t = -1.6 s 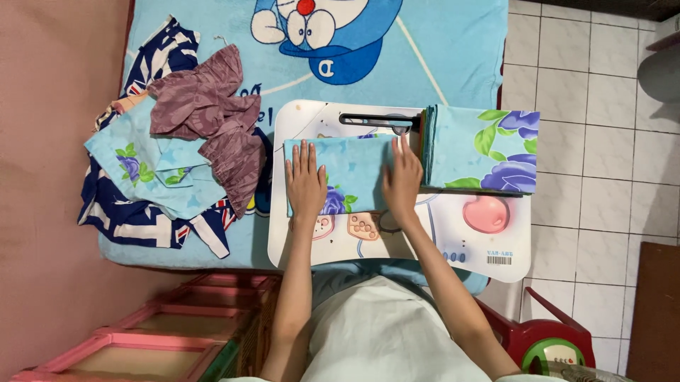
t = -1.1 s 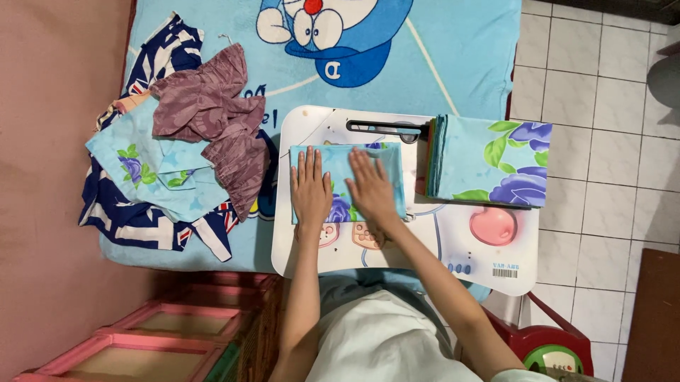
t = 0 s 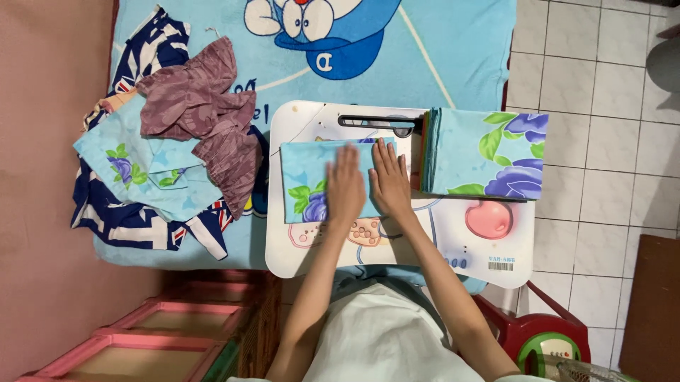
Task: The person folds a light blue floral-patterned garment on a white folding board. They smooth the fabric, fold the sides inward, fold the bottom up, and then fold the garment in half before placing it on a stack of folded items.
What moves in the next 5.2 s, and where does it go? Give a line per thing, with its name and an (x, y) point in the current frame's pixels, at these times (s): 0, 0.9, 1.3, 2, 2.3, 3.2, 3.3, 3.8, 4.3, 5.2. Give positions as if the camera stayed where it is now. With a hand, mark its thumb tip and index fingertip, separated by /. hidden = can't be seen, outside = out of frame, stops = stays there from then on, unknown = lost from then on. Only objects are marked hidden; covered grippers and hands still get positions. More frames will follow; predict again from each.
folded light blue cloth with a purple rose: (339, 180) (339, 180) (339, 180) (339, 180) (339, 180) (339, 180) (343, 179) (345, 177) (339, 193) (453, 225)
left hand: (359, 172)/(357, 147) (368, 177)/(358, 154) (314, 166)/(291, 148) (316, 174)/(299, 151) (370, 200)/(376, 185) (318, 173)/(305, 151) (307, 174)/(298, 158) (304, 175)/(294, 182) (306, 188)/(286, 194) (390, 209)/(391, 201)
right hand: (370, 170)/(373, 144) (371, 170)/(374, 145) (372, 169)/(375, 144) (388, 180)/(391, 158) (410, 217)/(413, 202) (391, 203)/(397, 179) (390, 202)/(398, 178) (384, 191)/(402, 188) (386, 205)/(405, 184) (518, 246)/(518, 212)

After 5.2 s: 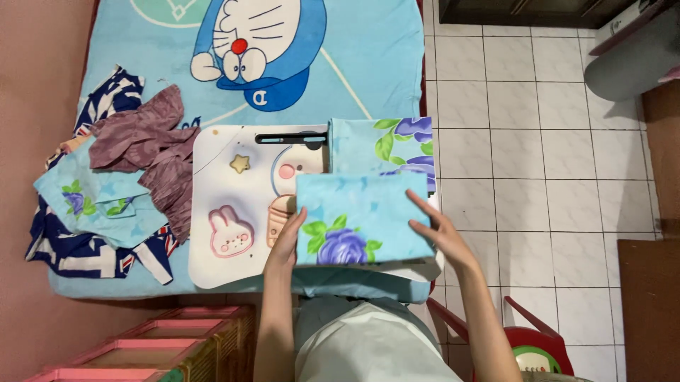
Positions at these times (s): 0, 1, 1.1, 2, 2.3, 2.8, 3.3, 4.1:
folded light blue cloth with a purple rose: (364, 219) (374, 163) (374, 163) (377, 153) stops
left hand: (303, 209)/(310, 204) (322, 161)/(317, 149) (321, 161)/(317, 149) (331, 161)/(328, 137) (331, 165)/(336, 141) (351, 146)/(357, 122) (378, 159)/(375, 132) (366, 147)/(364, 123)
right hand: (409, 226)/(410, 195) (419, 163)/(419, 137) (420, 163)/(419, 138) (421, 154)/(414, 132) (419, 153)/(417, 132) (422, 145)/(417, 127) (382, 156)/(382, 127) (399, 137)/(410, 116)

